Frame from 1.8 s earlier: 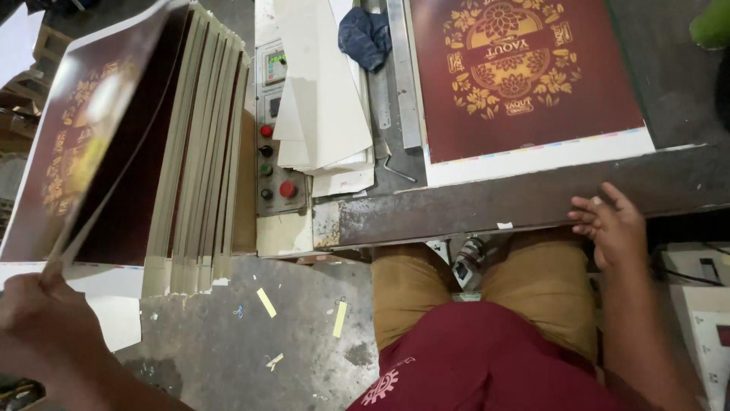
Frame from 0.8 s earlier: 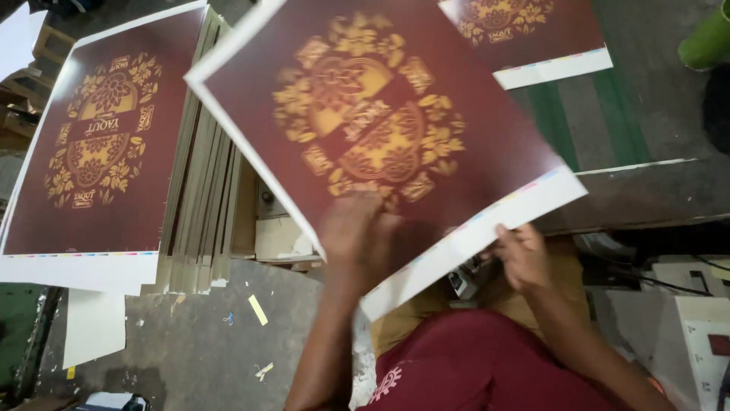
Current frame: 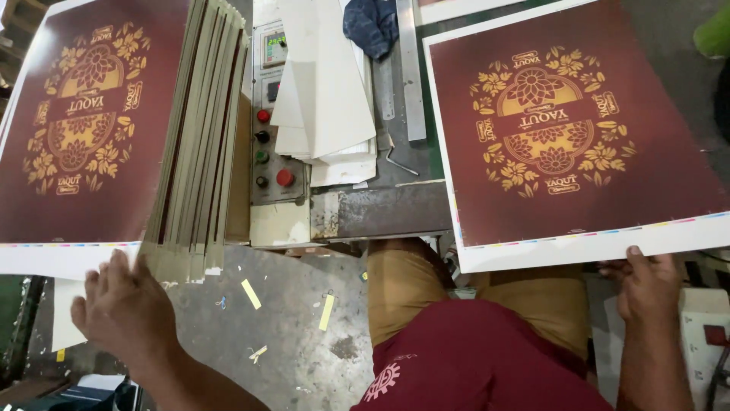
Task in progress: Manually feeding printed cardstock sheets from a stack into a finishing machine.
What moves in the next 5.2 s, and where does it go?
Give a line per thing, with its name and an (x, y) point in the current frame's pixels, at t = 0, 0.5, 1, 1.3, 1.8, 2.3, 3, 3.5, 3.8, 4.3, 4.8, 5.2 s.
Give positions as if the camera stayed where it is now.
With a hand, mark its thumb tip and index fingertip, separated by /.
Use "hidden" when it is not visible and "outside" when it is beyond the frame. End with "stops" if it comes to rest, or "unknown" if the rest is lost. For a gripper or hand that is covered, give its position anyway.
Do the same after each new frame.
maroon and gold printed sheet: (545, 120) (521, 74) (493, 26) (493, 26) (493, 26) (493, 26) hidden hidden hidden hidden hidden hidden
maroon and gold printed sheet: (87, 108) (97, 109) (178, 162) (269, 147) (429, 119) (527, 132) (519, 79) (500, 21) (500, 21) (500, 21) hidden hidden
maroon and gold printed sheet: hidden hidden (11, 141) (11, 141) (11, 141) (65, 114) (64, 123) (115, 136) (221, 160) (404, 130) (514, 122) (516, 121)
maroon and gold printed sheet: hidden hidden hidden hidden hidden hidden (60, 109) (60, 109) (60, 109) (60, 109) (77, 116) (116, 122)
left hand: (138, 268)/(123, 268) (159, 233)/(164, 252) (325, 221)/(318, 218) (465, 213)/(450, 203) (163, 223)/(148, 212) (129, 253)/(117, 255) (65, 258)/(51, 269) (207, 206)/(209, 211) (423, 185)/(419, 180) (237, 191)/(217, 179) (144, 276)/(105, 278) (155, 260)/(158, 277)
right hand: (630, 246)/(635, 233) (588, 170)/(589, 163) (500, 203)/(497, 187) (433, 244)/(434, 228) (555, 218)/(556, 211) (635, 250)/(638, 238) (595, 176)/(597, 168) (520, 200)/(518, 184) (417, 249)/(414, 223) (540, 217)/(539, 209) (638, 242)/(639, 233) (601, 233)/(604, 226)

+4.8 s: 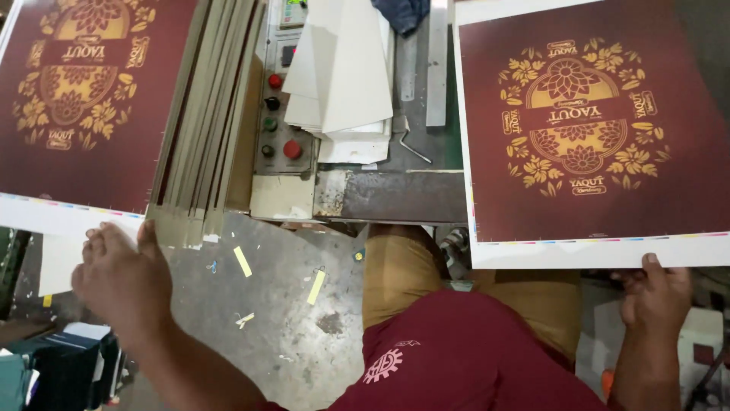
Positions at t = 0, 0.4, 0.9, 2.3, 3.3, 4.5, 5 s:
maroon and gold printed sheet: (574, 114) (591, 111) (602, 27) (602, 27) hidden hidden hidden
maroon and gold printed sheet: (82, 55) (127, 67) (144, 88) (514, 109) (547, 62) outside outside
maroon and gold printed sheet: hidden hidden outside outside (71, 54) (227, 110) (492, 63)
left hand: (143, 237)/(102, 234) (158, 221)/(159, 239) (224, 190)/(223, 202) (166, 195)/(99, 196) (74, 228)/(73, 242) (433, 191)/(424, 190) (314, 178)/(306, 163)
right hand: (647, 254)/(650, 245) (611, 241)/(613, 235) (592, 185)/(599, 171) (604, 243)/(604, 231) (609, 185)/(610, 180) (416, 253)/(411, 212) (569, 211)/(574, 204)

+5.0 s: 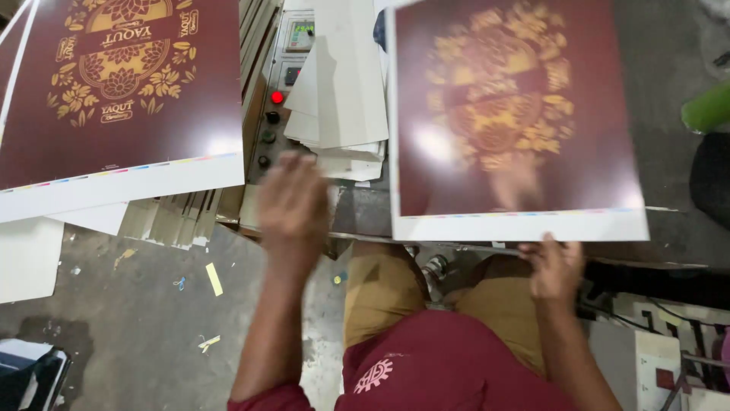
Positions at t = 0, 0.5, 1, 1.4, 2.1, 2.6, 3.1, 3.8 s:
maroon and gold printed sheet: (498, 89) (529, 122) (531, 92) (505, 0) (505, 0) (505, 0) hidden hidden
maroon and gold printed sheet: (125, 37) (123, 37) (115, 50) (127, 66) (388, 92) (495, 134) (525, 137) (513, 58)
maroon and gold printed sheet: (8, 57) (8, 57) (8, 57) (8, 57) (8, 57) (8, 57) (144, 34) (149, 22)
left hand: (325, 183)/(319, 167) (187, 201)/(175, 193) (163, 202)/(162, 200) (187, 188)/(188, 198) (413, 215)/(411, 200) (125, 186)/(66, 183) (87, 194)/(75, 213) (124, 188)/(122, 207)
right hand: (548, 234)/(552, 228) (583, 249)/(585, 241) (580, 202)/(582, 195) (575, 174)/(586, 169) (494, 204)/(496, 194) (588, 249)/(602, 229) (604, 251)/(618, 236) (560, 211)/(570, 201)

